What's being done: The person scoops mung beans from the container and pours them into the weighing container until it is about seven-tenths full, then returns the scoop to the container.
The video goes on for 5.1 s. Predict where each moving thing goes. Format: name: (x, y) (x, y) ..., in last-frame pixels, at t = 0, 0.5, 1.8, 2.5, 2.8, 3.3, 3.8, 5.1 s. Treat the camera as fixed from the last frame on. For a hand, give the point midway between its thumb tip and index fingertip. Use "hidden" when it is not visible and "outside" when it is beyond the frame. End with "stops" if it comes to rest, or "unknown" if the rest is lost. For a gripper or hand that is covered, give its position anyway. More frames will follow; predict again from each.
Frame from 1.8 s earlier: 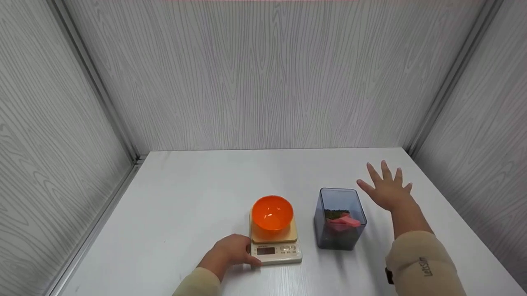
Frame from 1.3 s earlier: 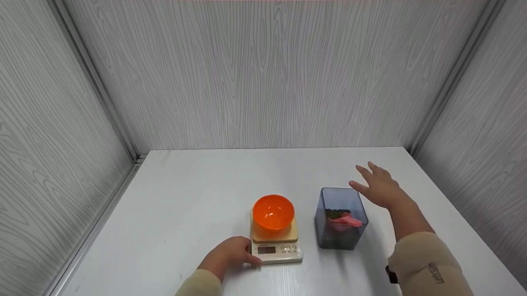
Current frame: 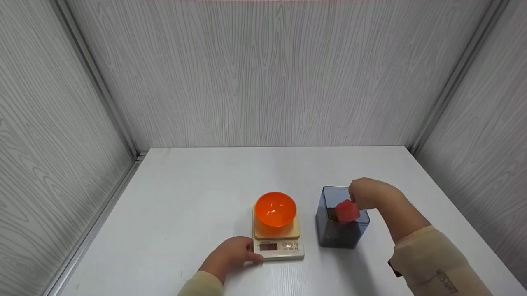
pink plastic scoop: (348, 210) (350, 215) (341, 219) (340, 218) (339, 217) (342, 214) (343, 212) (355, 204)
right hand: (354, 201) (357, 203) (345, 212) (342, 211) (340, 212) (344, 208) (346, 207) (364, 203)

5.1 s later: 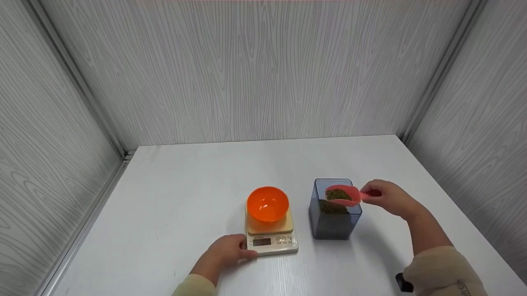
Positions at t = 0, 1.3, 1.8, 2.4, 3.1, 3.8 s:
pink plastic scoop: (348, 196) (317, 187) (296, 194) (292, 198) stops
right hand: (356, 194) (327, 186) (305, 191) (301, 194) stops

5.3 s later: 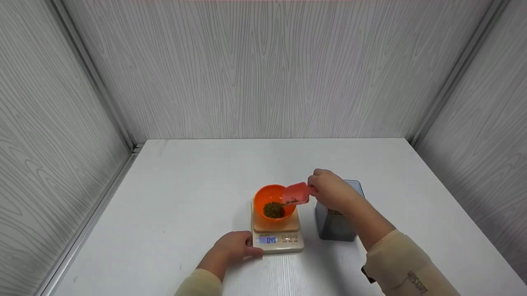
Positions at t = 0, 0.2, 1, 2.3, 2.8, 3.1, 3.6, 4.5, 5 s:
pink plastic scoop: (298, 193) (298, 193) (300, 191) (345, 198) (340, 204) (335, 206) (331, 208) (339, 205) (343, 202)
right hand: (307, 189) (307, 189) (311, 187) (355, 190) (346, 195) (338, 198) (332, 200) (344, 199) (351, 196)

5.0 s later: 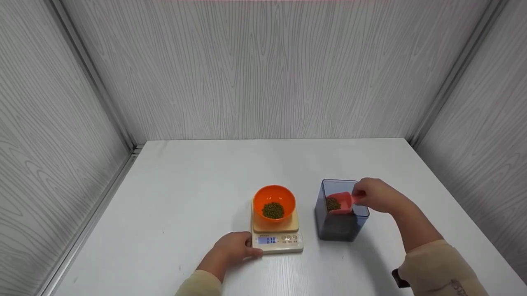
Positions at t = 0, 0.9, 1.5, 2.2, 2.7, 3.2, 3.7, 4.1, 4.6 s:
pink plastic scoop: (343, 202) (347, 200) (352, 197) (353, 194) (351, 189) (335, 187) (314, 188) (310, 191) (308, 191)
right hand: (351, 196) (358, 196) (363, 197) (361, 195) (360, 190) (344, 186) (325, 187) (319, 187) (317, 187)

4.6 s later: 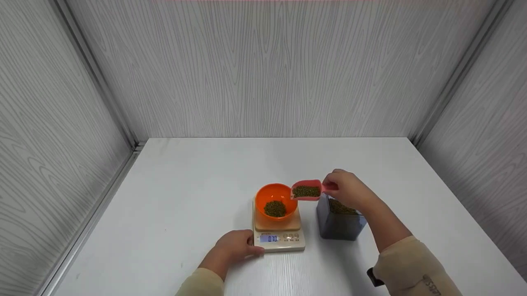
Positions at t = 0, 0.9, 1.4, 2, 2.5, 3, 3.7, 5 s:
pink plastic scoop: (310, 190) (309, 190) (309, 191) (308, 191) (305, 193) (301, 193) (297, 191) (303, 185)
right hand: (320, 186) (318, 186) (318, 186) (317, 186) (313, 189) (310, 188) (306, 187) (314, 182)

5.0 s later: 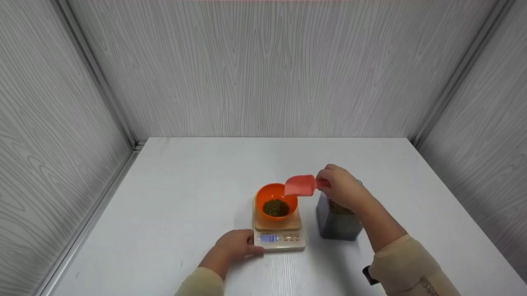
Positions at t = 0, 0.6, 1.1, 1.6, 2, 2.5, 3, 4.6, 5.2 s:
pink plastic scoop: (303, 185) (340, 179) (352, 189) (346, 197) (343, 204) (341, 206) (339, 208) (342, 203) (346, 201)
right hand: (314, 182) (353, 175) (361, 181) (346, 187) (346, 193) (344, 198) (342, 202) (347, 198) (354, 195)

